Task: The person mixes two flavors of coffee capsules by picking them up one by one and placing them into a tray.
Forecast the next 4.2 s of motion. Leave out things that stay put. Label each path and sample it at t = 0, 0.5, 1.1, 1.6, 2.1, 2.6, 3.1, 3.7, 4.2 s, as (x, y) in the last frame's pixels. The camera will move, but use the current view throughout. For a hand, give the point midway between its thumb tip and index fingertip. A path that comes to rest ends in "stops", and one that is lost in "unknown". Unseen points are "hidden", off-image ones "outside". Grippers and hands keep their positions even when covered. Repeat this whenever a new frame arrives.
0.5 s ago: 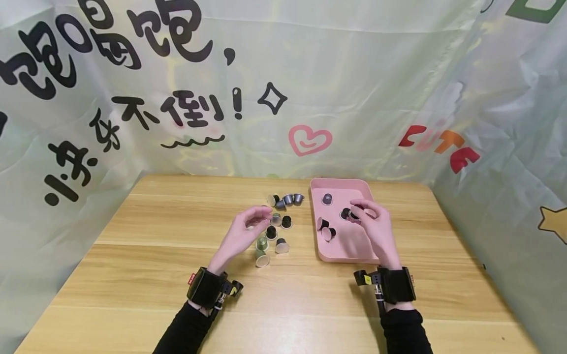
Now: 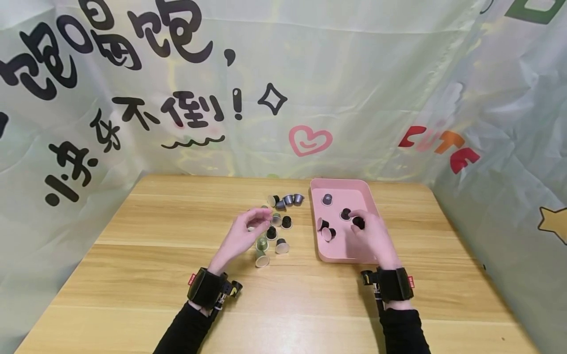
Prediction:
black coffee capsule: (359, 222) (350, 234) (341, 240) stops
left hand: (275, 220) (281, 238) (277, 250) stops
right hand: (358, 221) (356, 230) (355, 218) (350, 219) (340, 228) (330, 235) stops

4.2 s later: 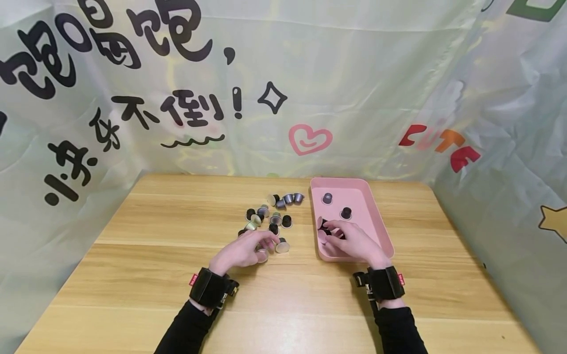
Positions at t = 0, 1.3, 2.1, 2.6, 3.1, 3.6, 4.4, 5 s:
green coffee capsule: (262, 256) hidden hidden hidden (260, 220) (287, 211) (336, 204) (336, 204)
left hand: (275, 251) (283, 247) (282, 244) (270, 226) (269, 221) (303, 212) (306, 204) (253, 213)
right hand: (330, 234) (325, 238) (323, 237) (324, 236) (339, 225) (350, 218) (350, 217) (334, 221)

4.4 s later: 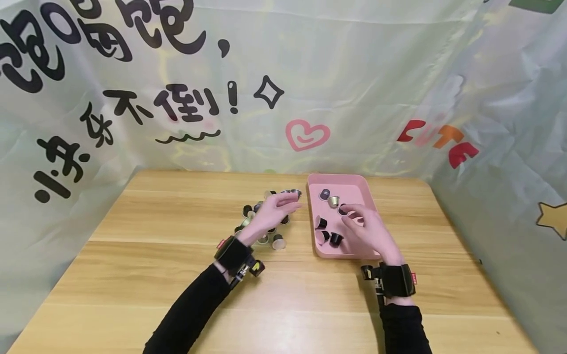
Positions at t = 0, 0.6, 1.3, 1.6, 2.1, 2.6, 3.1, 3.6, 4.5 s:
purple coffee capsule: (278, 242) (278, 242) (278, 242) (278, 242) (278, 242) (278, 243) (283, 252) (287, 252) (309, 228)
left hand: (303, 201) (249, 210) stops
right hand: (347, 214) (331, 218) (302, 228) (289, 234) (283, 241) (281, 249) (283, 256) (287, 258) (309, 231)

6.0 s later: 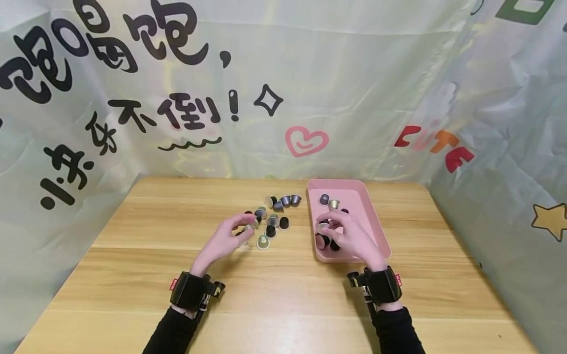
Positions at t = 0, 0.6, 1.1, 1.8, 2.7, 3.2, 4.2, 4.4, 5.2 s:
purple coffee capsule: (324, 225) (329, 233) (338, 229) stops
green coffee capsule: (263, 242) (263, 242) (263, 242) (263, 242) (263, 242) (262, 244) (261, 249) (260, 251) (261, 255)
left hand: (258, 226) (260, 228) (260, 229) (266, 234) (268, 246) (268, 247) (267, 252) (267, 255) (269, 256)
right hand: (324, 227) (328, 236) (339, 229) (353, 215) (355, 210) stops

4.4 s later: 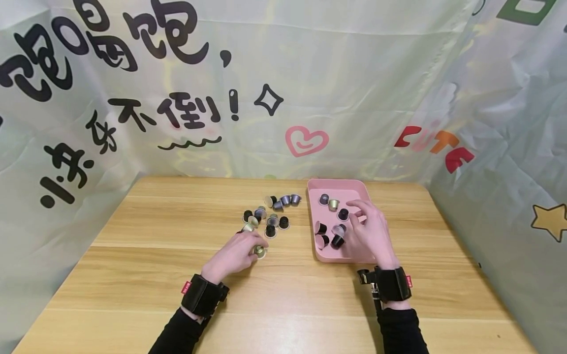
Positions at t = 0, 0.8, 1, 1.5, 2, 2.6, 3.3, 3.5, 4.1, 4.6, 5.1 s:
green coffee capsule: (260, 251) (260, 255) (267, 256) (296, 239) (319, 211) (324, 209) stops
left hand: (266, 254) (269, 256) (276, 257) (303, 240) (319, 214) (269, 225) (244, 231) stops
right hand: (355, 210) (355, 210) (356, 210) (355, 210) (355, 210) (342, 210) (317, 196) (313, 195) (303, 196) (302, 203) (302, 203)

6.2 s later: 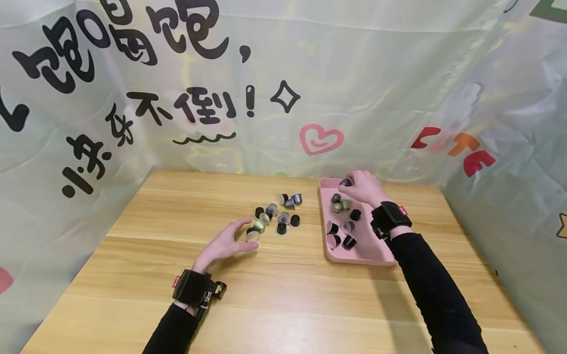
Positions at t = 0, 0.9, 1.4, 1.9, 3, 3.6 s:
purple coffee capsule: (346, 182) (363, 201) (359, 210) stops
pink plastic tray: (359, 221) (359, 221) (359, 221) (358, 223) (345, 232) (346, 233)
right hand: (349, 187) (370, 204) (371, 196) (391, 221) (383, 221) (387, 212)

